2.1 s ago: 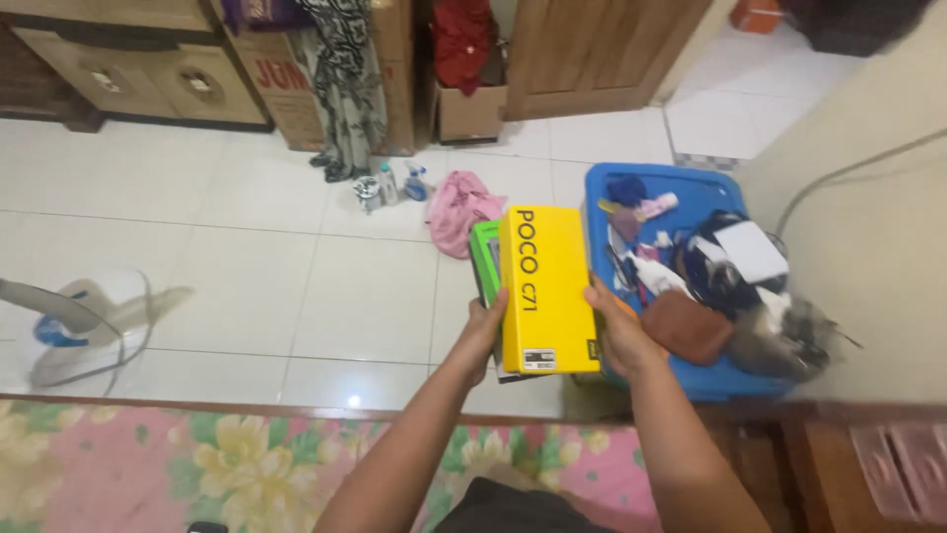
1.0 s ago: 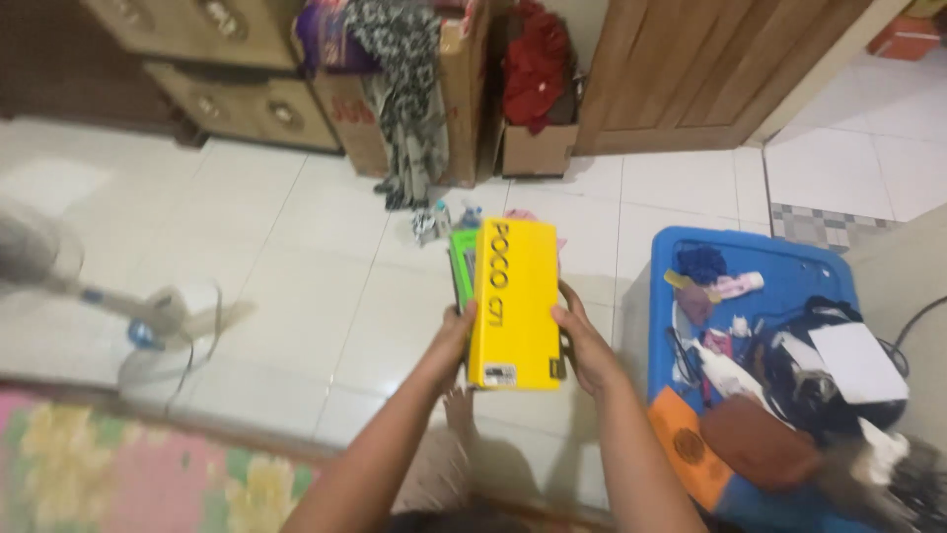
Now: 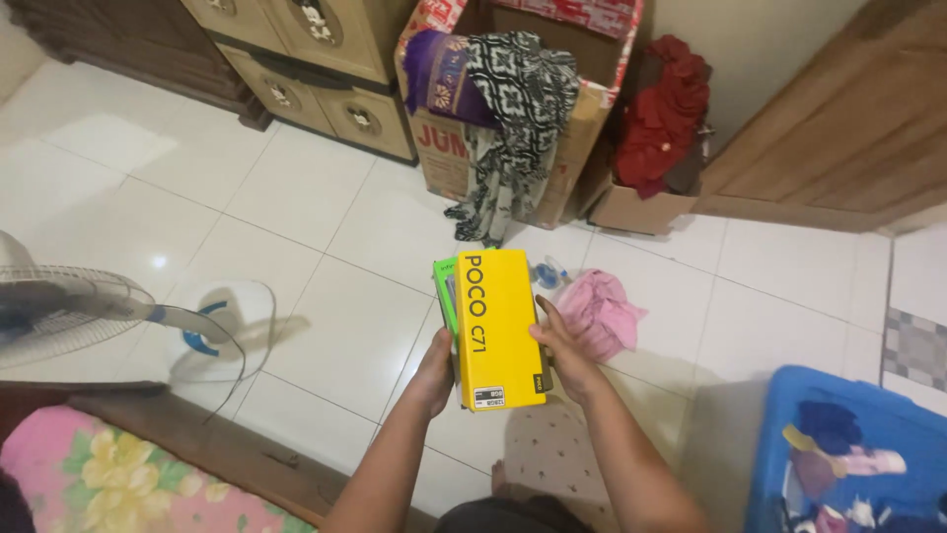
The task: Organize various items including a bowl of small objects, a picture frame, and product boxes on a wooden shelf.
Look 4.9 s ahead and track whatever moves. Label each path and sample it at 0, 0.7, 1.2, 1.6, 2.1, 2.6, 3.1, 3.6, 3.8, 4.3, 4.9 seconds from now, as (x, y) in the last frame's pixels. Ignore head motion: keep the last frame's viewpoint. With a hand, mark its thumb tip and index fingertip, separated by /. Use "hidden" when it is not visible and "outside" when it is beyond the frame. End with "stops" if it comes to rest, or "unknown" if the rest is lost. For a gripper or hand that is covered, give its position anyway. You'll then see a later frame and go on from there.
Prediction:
stack of boxes with yellow POCO box on top: (496, 329) (435, 255) (434, 195) (443, 192) (443, 192) hidden hidden hidden hidden hidden hidden
left hand: (448, 324)/(460, 322) (399, 238)/(419, 244) (405, 177)/(427, 185) (404, 180)/(413, 193) (402, 216)/(415, 224) (553, 280)/(567, 298) outside outside outside outside outside
right hand: (532, 326)/(537, 300) (449, 249)/(466, 234) (445, 205)/(463, 193) (450, 203)/(471, 198) (540, 274)/(542, 276) (615, 527)/(619, 511) outside outside outside outside outside

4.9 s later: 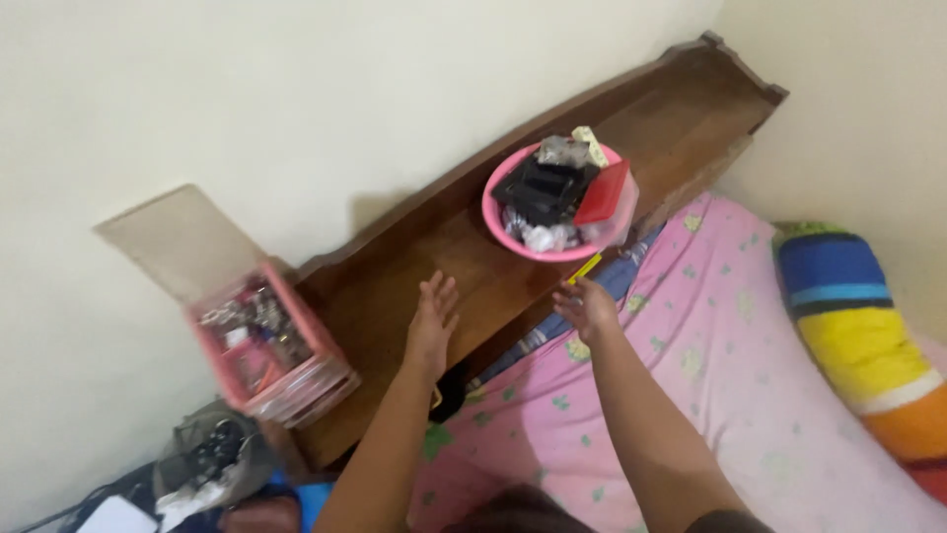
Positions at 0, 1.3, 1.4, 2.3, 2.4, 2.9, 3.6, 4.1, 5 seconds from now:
pink bowl of small objects: (559, 198) (484, 258) (479, 258) (460, 293) (463, 301) (453, 355) outside outside outside
left hand: (420, 284)/(439, 273) (436, 296)/(421, 303) (422, 302)/(410, 304) (357, 334)/(375, 313) (356, 341)/(373, 320) (312, 425)/(335, 396) outside outside outside
right hand: (582, 276)/(575, 276) (519, 345)/(510, 348) (557, 322)/(547, 321) (540, 227)/(514, 233) (544, 236)/(520, 239) (542, 306)/(524, 298) outside outside outside

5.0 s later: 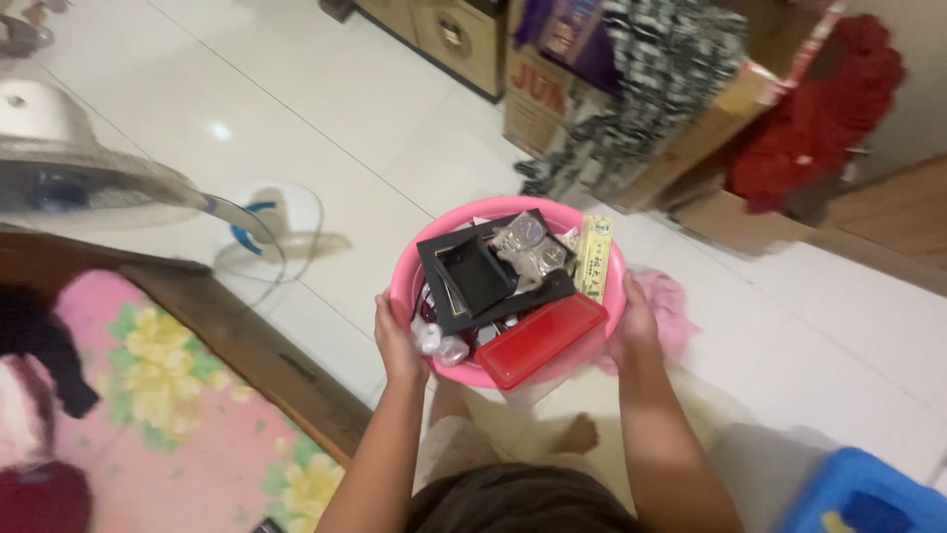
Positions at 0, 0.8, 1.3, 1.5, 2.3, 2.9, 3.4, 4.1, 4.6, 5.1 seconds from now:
pink bowl of small objects: (507, 292) (469, 167) (471, 126) (471, 120) (458, 109) hidden hidden hidden hidden hidden
left hand: (376, 298)/(402, 282) (397, 155)/(414, 162) (409, 112)/(425, 118) (412, 104)/(428, 110) (403, 121)/(412, 131) (610, 198)/(624, 218) (753, 526)/outside outside outside outside
right hand: (629, 275)/(607, 266) (542, 191)/(533, 191) (529, 156)/(523, 154) (523, 149)/(518, 148) (541, 149)/(542, 160) (702, 467)/(705, 462) outside outside outside outside

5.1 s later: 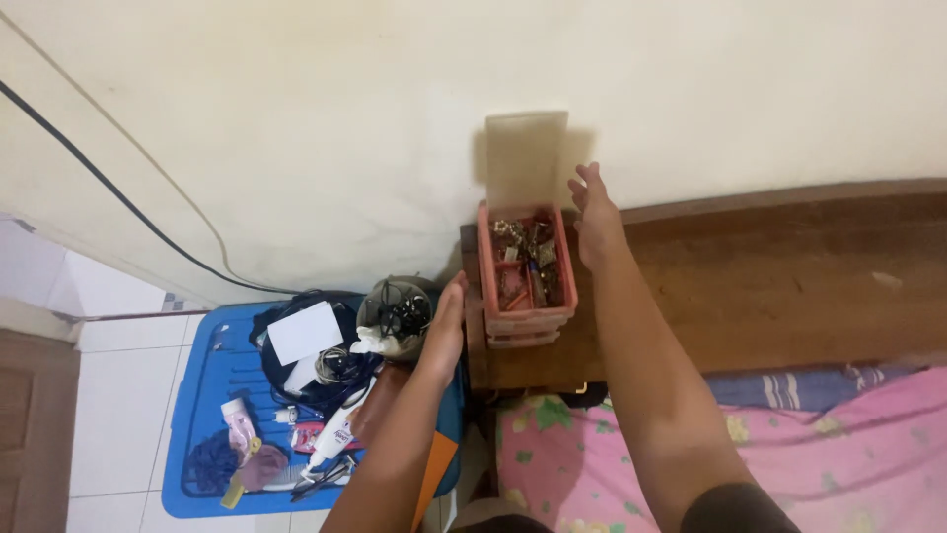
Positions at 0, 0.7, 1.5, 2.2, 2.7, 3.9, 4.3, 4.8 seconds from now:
pink mini drawer organizer with clear lid: (525, 272) (511, 275) (510, 286) (547, 327) (538, 336) outside outside outside
left hand: (454, 289)/(462, 275) (450, 272)/(461, 262) (447, 306)/(475, 316) (481, 329)/(484, 341) (494, 332)/(511, 341) outside outside outside
right hand: (596, 167)/(578, 166) (575, 204)/(550, 206) (574, 300)/(541, 306) (585, 361)/(572, 362) (575, 357)/(560, 358) (357, 522)/(347, 504) outside outside

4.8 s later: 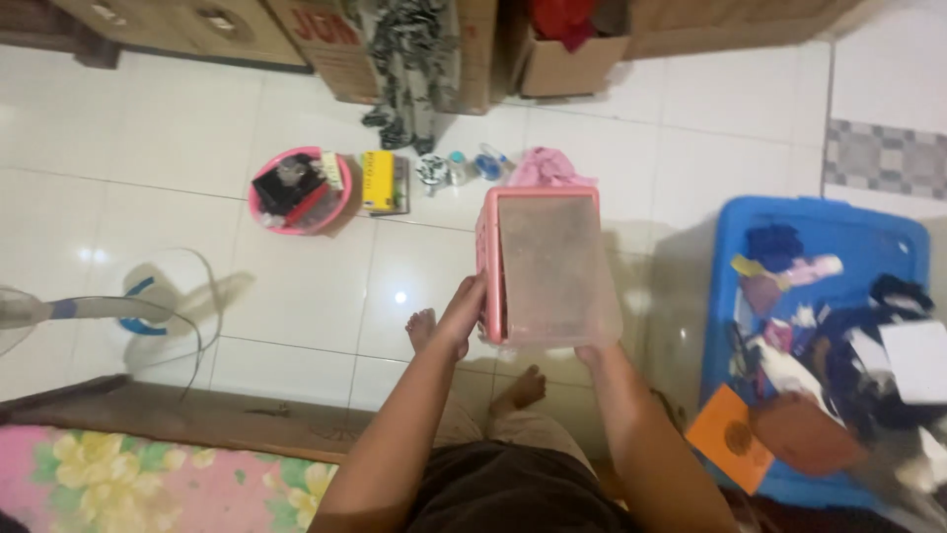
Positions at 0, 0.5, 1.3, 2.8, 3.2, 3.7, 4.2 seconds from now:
pink mini drawer organizer with clear lid: (546, 266) (433, 231) (440, 186) (488, 250) stops
left hand: (484, 270)/(496, 288) (390, 211)/(401, 222) (409, 171)/(415, 176) (502, 212)/(510, 207) (618, 293)/(628, 288) (687, 305)/(692, 306) (766, 257)/(769, 261)
right hand: (588, 272)/(570, 260) (471, 178)/(460, 177) (456, 180)/(448, 181) (601, 342)/(599, 329) (674, 469)/(673, 450) (733, 489)/(730, 471) (786, 426)/(782, 412)

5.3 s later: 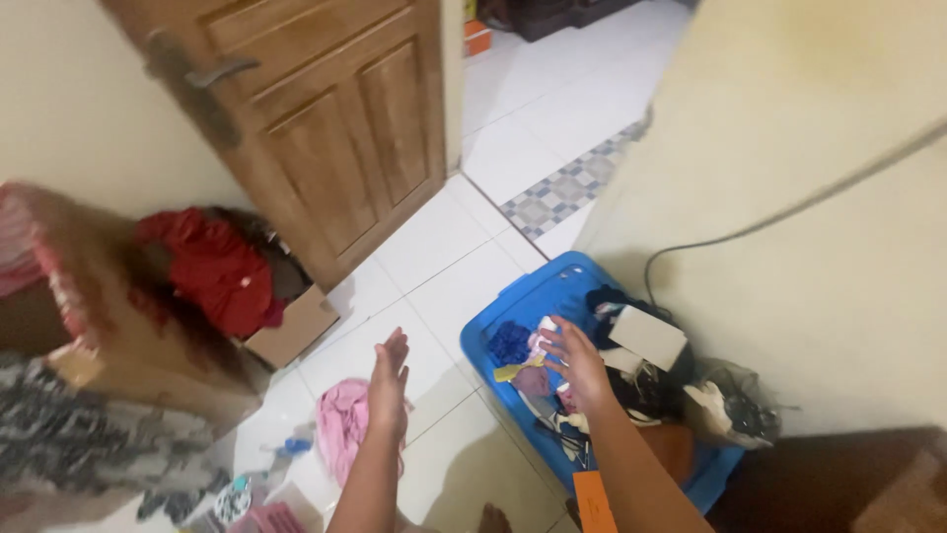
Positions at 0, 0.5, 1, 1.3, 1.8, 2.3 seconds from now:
crumpled pink cloth: (348, 428) (348, 428) (348, 428) (348, 428) (348, 428) (232, 412)
left hand: (377, 346)/(400, 330) (210, 477)/(237, 442) (145, 532)/(174, 499) (205, 493)/(227, 476) (222, 452)/(234, 445) (238, 469)/(258, 469)
right hand: (570, 325)/(554, 319) (435, 340)/(420, 339) (340, 405)/(343, 385) (331, 421)/(340, 405) (291, 414)/(303, 396) (303, 412)/(296, 424)

